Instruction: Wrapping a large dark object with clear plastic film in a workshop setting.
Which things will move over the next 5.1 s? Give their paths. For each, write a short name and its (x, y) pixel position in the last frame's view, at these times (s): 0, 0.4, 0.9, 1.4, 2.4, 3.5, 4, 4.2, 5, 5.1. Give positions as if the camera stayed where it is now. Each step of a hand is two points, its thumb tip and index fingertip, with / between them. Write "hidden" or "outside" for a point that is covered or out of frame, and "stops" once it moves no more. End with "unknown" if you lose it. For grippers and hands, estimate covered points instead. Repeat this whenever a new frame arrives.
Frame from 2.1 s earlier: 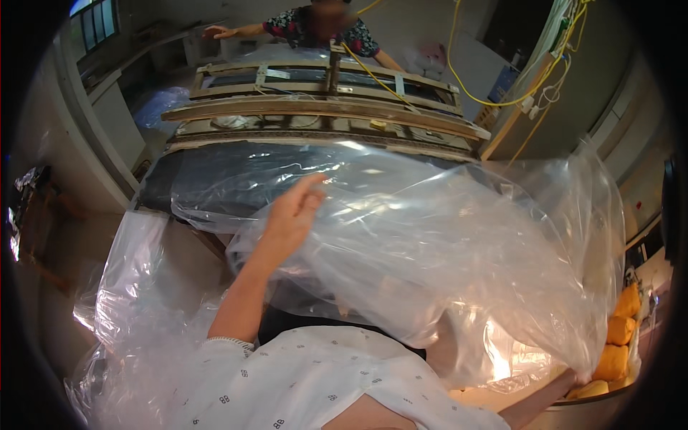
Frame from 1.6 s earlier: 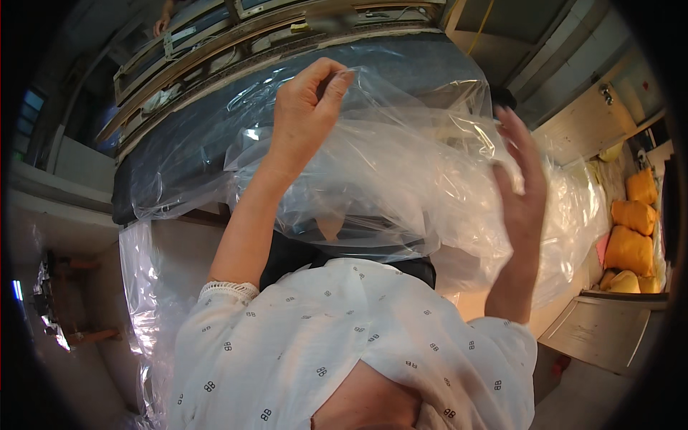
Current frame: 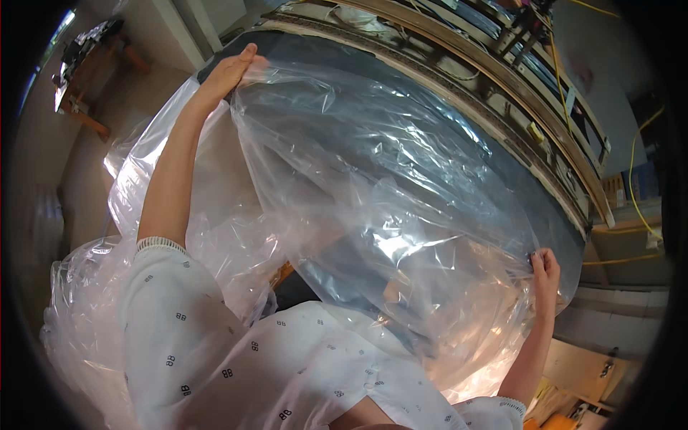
large clear plastic film sheet: (387, 215) (381, 196) (384, 178) (390, 176) (365, 172) (436, 265) (423, 257) (418, 261) (429, 212) (424, 210)
left hand: (259, 48)/(264, 65) (275, 36)/(277, 42) (288, 44)/(282, 44) (295, 44)/(291, 42) (255, 13)/(257, 14) (212, 31)/(210, 29) (188, 31)/(185, 32) (160, 39)/(164, 41) (239, 31)/(235, 34) (245, 31)/(240, 33)
right hand: (536, 257)/(536, 262) (537, 254)/(538, 260) (535, 249)/(537, 257) (535, 249)/(536, 256) (535, 243)/(538, 250) (568, 312)/(563, 315) (553, 276)/(553, 278) (549, 275)/(548, 276) (606, 233)/(606, 234) (587, 232)/(587, 231)

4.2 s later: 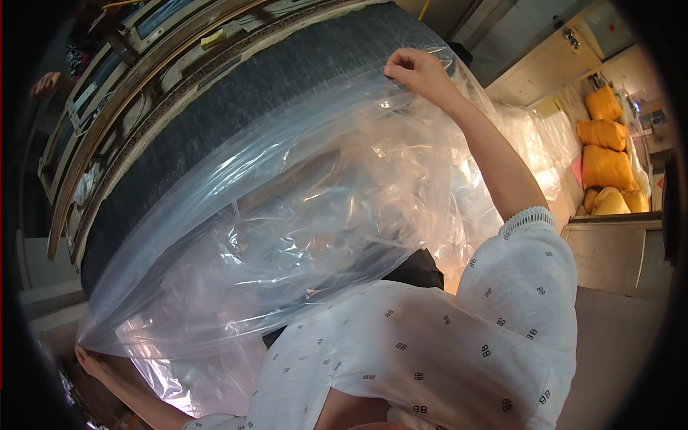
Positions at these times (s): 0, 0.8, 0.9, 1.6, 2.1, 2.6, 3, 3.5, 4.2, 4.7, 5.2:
large clear plastic film sheet: (296, 220) (240, 200) (242, 200) (233, 179) (236, 176) (244, 167) (264, 180) (274, 241) (290, 280) (305, 231) (316, 184)
left hand: (76, 341)/(78, 337) (81, 279)/(83, 281) (82, 275)/(83, 277) (74, 250)/(75, 251) (75, 268)/(78, 263) (63, 289)/(66, 285) (98, 189)/(83, 171) (123, 268)/(124, 275) (81, 312)/(81, 311) (90, 262)/(91, 267) (93, 303)/(96, 307)
right hand: (391, 70)/(394, 71) outside outside outside outside (381, 11)/(389, 17) (382, 47)/(381, 55) (390, 151)/(387, 146) (505, 185)/(506, 183) (560, 47)/(556, 39) (400, 38)/(399, 27)

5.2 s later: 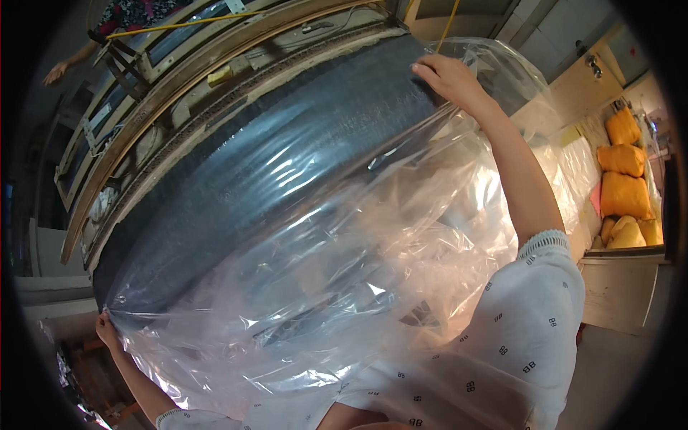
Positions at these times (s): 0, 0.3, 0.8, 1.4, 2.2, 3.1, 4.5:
large clear plastic film sheet: (323, 231) (275, 277) (259, 289) (271, 308) (354, 281) (321, 287) (315, 226)
left hand: (102, 315)/(105, 318) (104, 299)/(105, 299) (102, 282)/(103, 283) (95, 276)/(94, 276) (99, 268)/(98, 268) (96, 271)/(97, 273) (104, 314)/(104, 316)
right hand: (413, 80)/(412, 65) (426, 60)/(429, 49) (192, 325)/(153, 302) (461, 243)/(460, 236) (578, 157)/(567, 144) (426, 303)/(428, 301) (423, 110)/(422, 95)

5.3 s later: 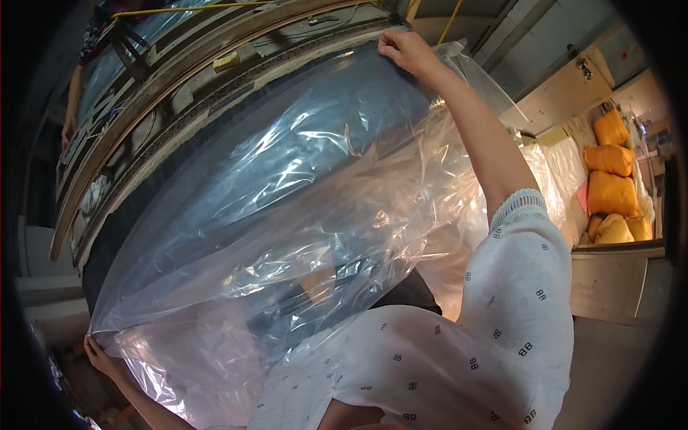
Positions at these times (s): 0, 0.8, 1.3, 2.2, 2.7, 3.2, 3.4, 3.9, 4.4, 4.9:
large clear plastic film sheet: (306, 215) (257, 217) (263, 206) (261, 195) (276, 210) (317, 210) (327, 207) (290, 241) (271, 231) (264, 230)
left hand: (89, 338)/(87, 333) (67, 321)/(66, 315) (74, 260)/(75, 259) (69, 270)/(74, 266) (70, 333)/(68, 332) (291, 87)/(269, 91) (277, 112)/(270, 115) (102, 317)/(101, 320) (95, 294)/(96, 296) (96, 293)/(96, 294)
right hand: (381, 50)/(384, 47) outside (387, 22)/(390, 22) (399, 10)/(405, 17) (434, 50)/(429, 61) (387, 73)/(382, 69) (391, 71)/(398, 55) (350, 148)/(347, 111) (338, 104)/(339, 65) (308, 77)/(321, 73)

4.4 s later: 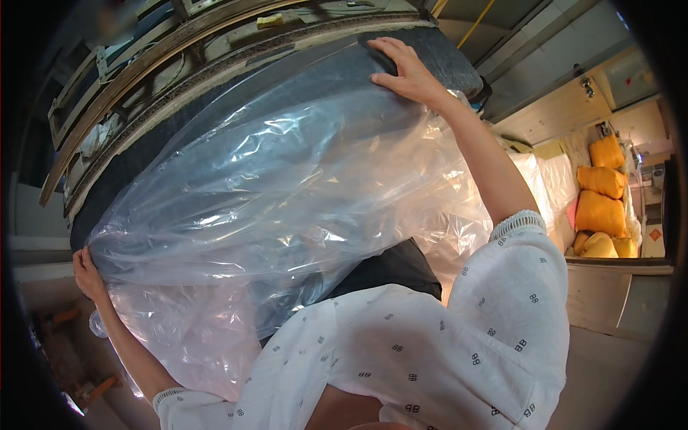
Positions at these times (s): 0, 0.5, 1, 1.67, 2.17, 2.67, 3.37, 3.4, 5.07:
large clear plastic film sheet: (290, 188) (283, 187) (290, 201) (285, 212) (293, 228) (297, 230) (275, 161) (266, 164) (274, 157)
left hand: (83, 249)/(83, 252) (84, 248)/(83, 250) (83, 246)/(82, 247) (74, 275)/(74, 273) (62, 340)/(61, 332) (76, 345)/(74, 337) (40, 253)/(42, 246) (49, 229)/(52, 225) (54, 227)/(55, 223)
right hand: (374, 77)/(378, 44) (352, 47)/(360, 48) (406, 119)/(407, 118) (397, 98)/(401, 95) (388, 110)/(390, 109) (387, 102)/(390, 100) outside outside (403, 18)/(403, 23)

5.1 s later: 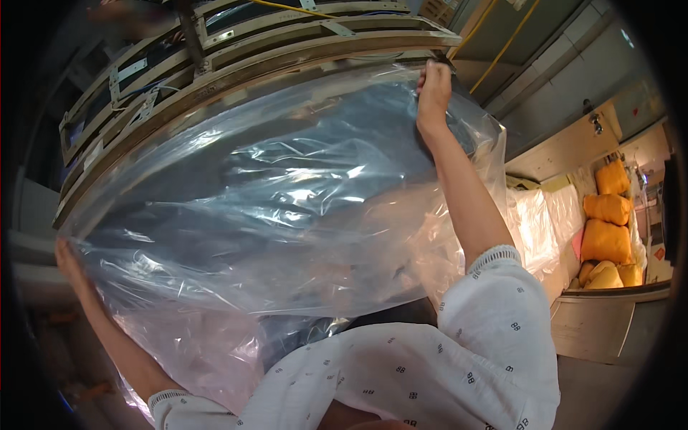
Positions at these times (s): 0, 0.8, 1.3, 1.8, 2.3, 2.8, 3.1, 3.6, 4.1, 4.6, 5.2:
large clear plastic film sheet: (290, 210) (301, 274) (381, 293) (405, 263) (335, 318) (291, 325) (300, 303) (353, 223) (345, 222) (335, 229) (327, 232)
left hand: (63, 239)/(64, 234) (99, 357)/(95, 356) (385, 179)/(394, 157) (397, 173)/(401, 168) (255, 217)/(257, 217) (69, 324)/(68, 324) (89, 258)/(89, 259) (86, 237)/(84, 236) (80, 267)/(79, 266) (74, 276)/(74, 277) (66, 275)/(64, 275)
right hand: (425, 67)/(424, 71) (371, 193)/(362, 176) (397, 222)/(397, 181) (444, 177)/(437, 157) (397, 286)/(401, 279) (448, 291)/(451, 288) (515, 205)/(516, 202) (509, 112)/(522, 94) (487, 84)/(498, 70) (473, 136)/(471, 120) (455, 93)/(461, 79)

